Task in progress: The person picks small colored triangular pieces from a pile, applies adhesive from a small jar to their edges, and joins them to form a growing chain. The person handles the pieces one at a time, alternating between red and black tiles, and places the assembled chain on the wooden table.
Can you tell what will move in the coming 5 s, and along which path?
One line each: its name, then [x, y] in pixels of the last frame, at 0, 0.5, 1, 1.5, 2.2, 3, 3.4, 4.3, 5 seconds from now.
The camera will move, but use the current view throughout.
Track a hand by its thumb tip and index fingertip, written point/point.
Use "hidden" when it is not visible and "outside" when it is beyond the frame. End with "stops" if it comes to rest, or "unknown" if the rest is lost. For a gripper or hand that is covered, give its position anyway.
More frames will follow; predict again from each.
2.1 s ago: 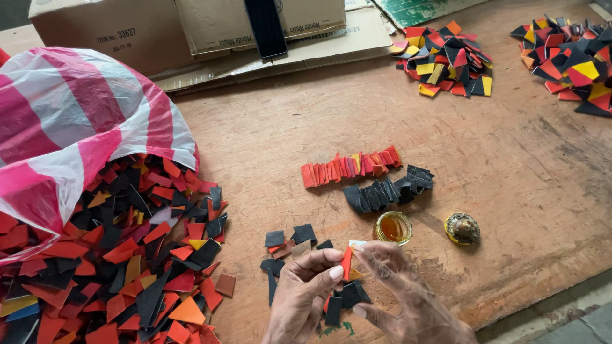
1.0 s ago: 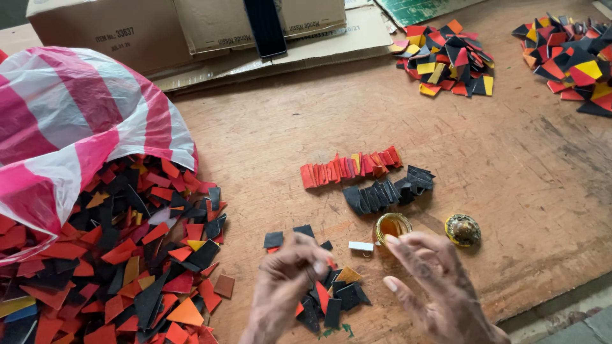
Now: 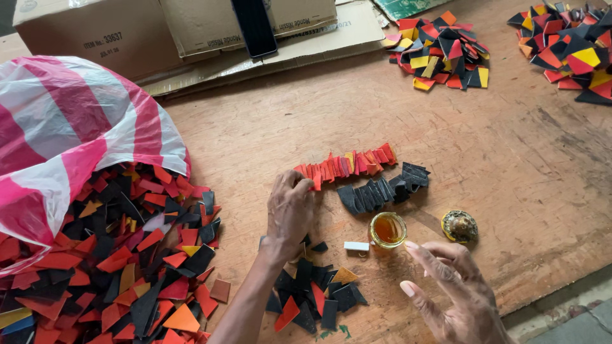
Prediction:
small red tile: [266, 255] [266, 255] [266, 255] [266, 255] [270, 245] [304, 265] [317, 262] [326, 276] [330, 280]
left hand: [311, 192]/[311, 186] [319, 187]/[314, 181] [287, 172]/[292, 168] [290, 175]/[286, 165] [269, 254]/[265, 240] [305, 271]/[291, 260] [312, 265]/[312, 251] [319, 274]/[322, 262] [325, 277]/[327, 264]
right hand: [408, 289]/[412, 246] [405, 288]/[406, 251] [409, 287]/[410, 251] [413, 288]/[415, 252] [412, 273]/[412, 234] [381, 265]/[374, 230] [394, 282]/[400, 244] [347, 324]/[329, 295] [352, 290]/[341, 254]

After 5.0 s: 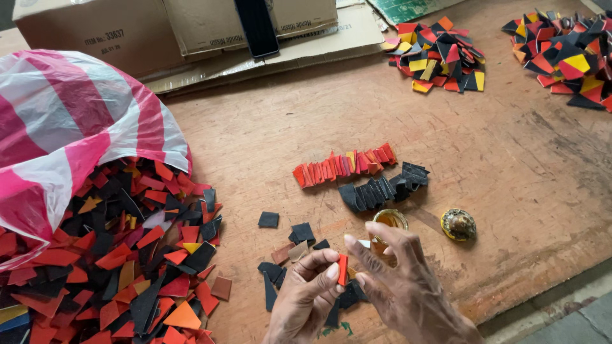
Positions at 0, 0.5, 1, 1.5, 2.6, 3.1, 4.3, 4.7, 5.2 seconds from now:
small red tile: [342, 269] [292, 196] [301, 173] stops
orange triangular tile: [351, 273] [351, 273] [351, 273] [351, 273] [341, 274] [333, 259] [349, 269] [345, 260] [352, 280]
left hand: [334, 269]/[336, 257] [290, 204]/[285, 194] [299, 181]/[301, 176] [320, 263]/[329, 257] [335, 280]/[344, 276] [330, 266]/[332, 256] [341, 271]/[342, 250] [339, 268]/[341, 247] [344, 283]/[347, 260]
right hand: [360, 283]/[351, 246] [376, 300]/[360, 275] [392, 294]/[381, 264] [419, 270]/[414, 228] [398, 257]/[385, 220] [395, 255]/[379, 220] [367, 298]/[363, 247] [373, 308]/[364, 275] [369, 272]/[367, 228]

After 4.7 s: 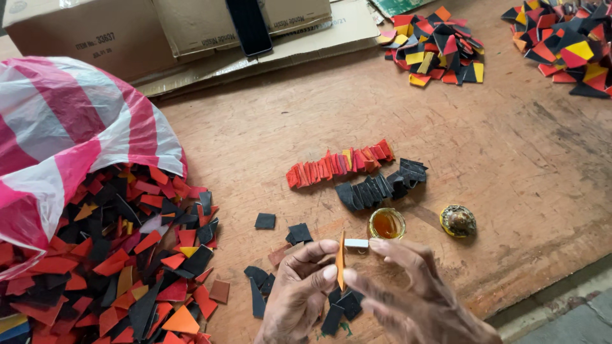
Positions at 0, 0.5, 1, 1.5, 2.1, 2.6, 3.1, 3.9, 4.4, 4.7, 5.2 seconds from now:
orange triangular tile: [340, 262] [348, 282] [341, 260] [340, 271] [291, 180] stops
brown rectangular tile: [279, 255] [279, 255] [279, 255] [279, 255] hidden hidden [300, 245] [318, 248] [322, 263] [319, 272] [314, 266]
small glass jar of amber adhesive: [386, 226] [386, 226] [386, 226] [386, 226] [386, 226] [386, 226] [399, 223] [379, 227] stops
left hand: [332, 271]/[334, 250] [337, 286]/[340, 262] [330, 271]/[334, 251] [331, 276]/[333, 254] [287, 184]/[289, 179] [285, 187]/[287, 179] [297, 257]/[290, 249] [317, 259]/[312, 243] [321, 266]/[325, 248] [322, 272]/[325, 254] [316, 268]/[317, 248]
right hand: [368, 311]/[356, 279] [362, 274]/[358, 230] [357, 318]/[345, 295] [359, 303]/[344, 275] [394, 312]/[383, 280] [399, 265]/[435, 198] [391, 251]/[421, 180] [409, 259]/[402, 227] [357, 316]/[353, 262] [340, 308]/[333, 256] [347, 307]/[329, 286]

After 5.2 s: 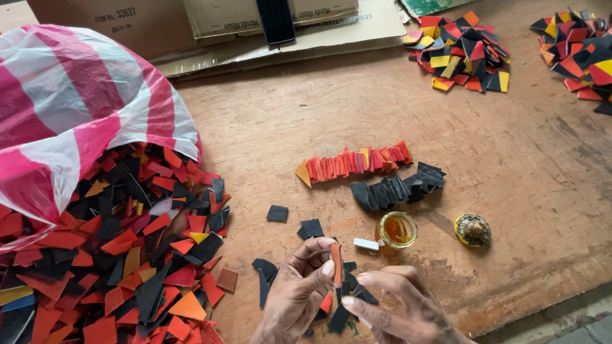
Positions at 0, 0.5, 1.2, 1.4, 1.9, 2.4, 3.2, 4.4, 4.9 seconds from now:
brown rectangular tile: [337, 264] [346, 281] [303, 170] stops
red four-sided tile: [326, 303] [326, 303] [326, 303] [326, 303] [321, 299] [324, 285] [348, 277] [337, 257] [295, 173]
left hand: [330, 266]/[331, 245] [339, 280]/[342, 256] [297, 177]/[296, 168] [300, 177]/[300, 170] [317, 311]/[331, 289] [322, 287]/[322, 279] [340, 271]/[341, 258] [329, 262]/[327, 250] [295, 186]/[299, 181]
right hand: [360, 307]/[346, 285] [366, 284]/[357, 248] [415, 276]/[421, 232] [417, 276]/[421, 231] [415, 278]/[411, 234] [400, 262]/[389, 232] [363, 316]/[364, 259] [380, 277]/[388, 235] [422, 278]/[432, 233]

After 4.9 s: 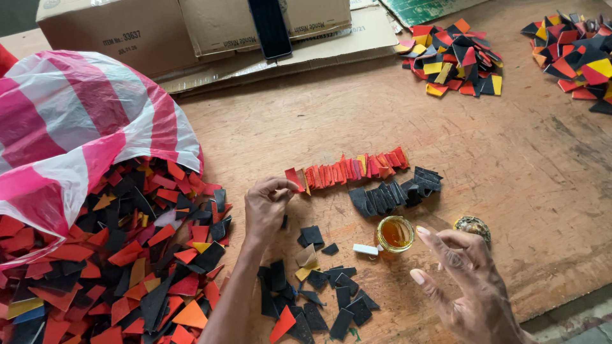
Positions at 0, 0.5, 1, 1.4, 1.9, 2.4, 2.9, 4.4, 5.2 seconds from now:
red triangular tile: [283, 324] [283, 324] [286, 313] [284, 314] [293, 317] [311, 274] [332, 279] [295, 213] [296, 179]
small glass jar of amber adhesive: [395, 234] [395, 234] [382, 240] [363, 242] stops
small white rectangular block: [365, 249] [365, 249] [357, 248] [341, 251] stops
left hand: [295, 192]/[298, 187] [284, 193]/[296, 187] [283, 312]/[280, 292] [289, 326]/[275, 307] [293, 302]/[286, 296] [314, 281]/[313, 266] [328, 285]/[324, 272] [287, 226]/[287, 213] [295, 185]/[290, 181]
right hand: [421, 280]/[427, 234] [399, 271]/[438, 204] [372, 263]/[400, 196] [369, 279]/[362, 229] [368, 275]/[358, 234] [400, 302]/[423, 260] [352, 342]/[354, 272] [389, 292]/[395, 241] [423, 290]/[430, 239]

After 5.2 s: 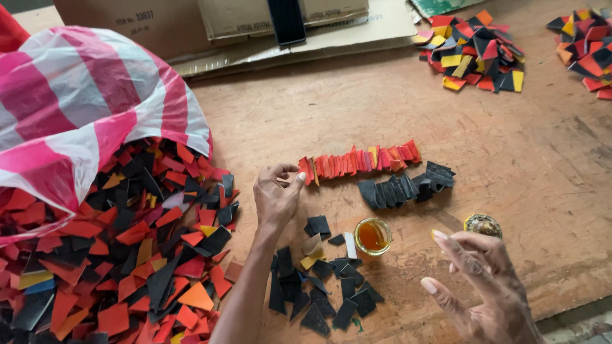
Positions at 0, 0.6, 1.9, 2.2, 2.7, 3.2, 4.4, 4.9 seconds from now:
oblong black tile: [284, 262] [284, 262] [321, 262] [320, 257] [337, 268] [341, 272] [301, 170] [302, 176]
left hand: [303, 176]/[298, 172] [288, 267]/[285, 255] [319, 269]/[315, 249] [316, 262]/[315, 244] [328, 269]/[333, 248] [331, 273]/[335, 249] [299, 177]/[302, 168] [267, 198]/[274, 188]
right hand: [430, 287]/[440, 236] [424, 286]/[419, 226] [383, 266]/[368, 232] [394, 277]/[383, 242] [353, 317]/[348, 254] [354, 312]/[348, 255] [414, 280]/[419, 225] [404, 277]/[400, 219]

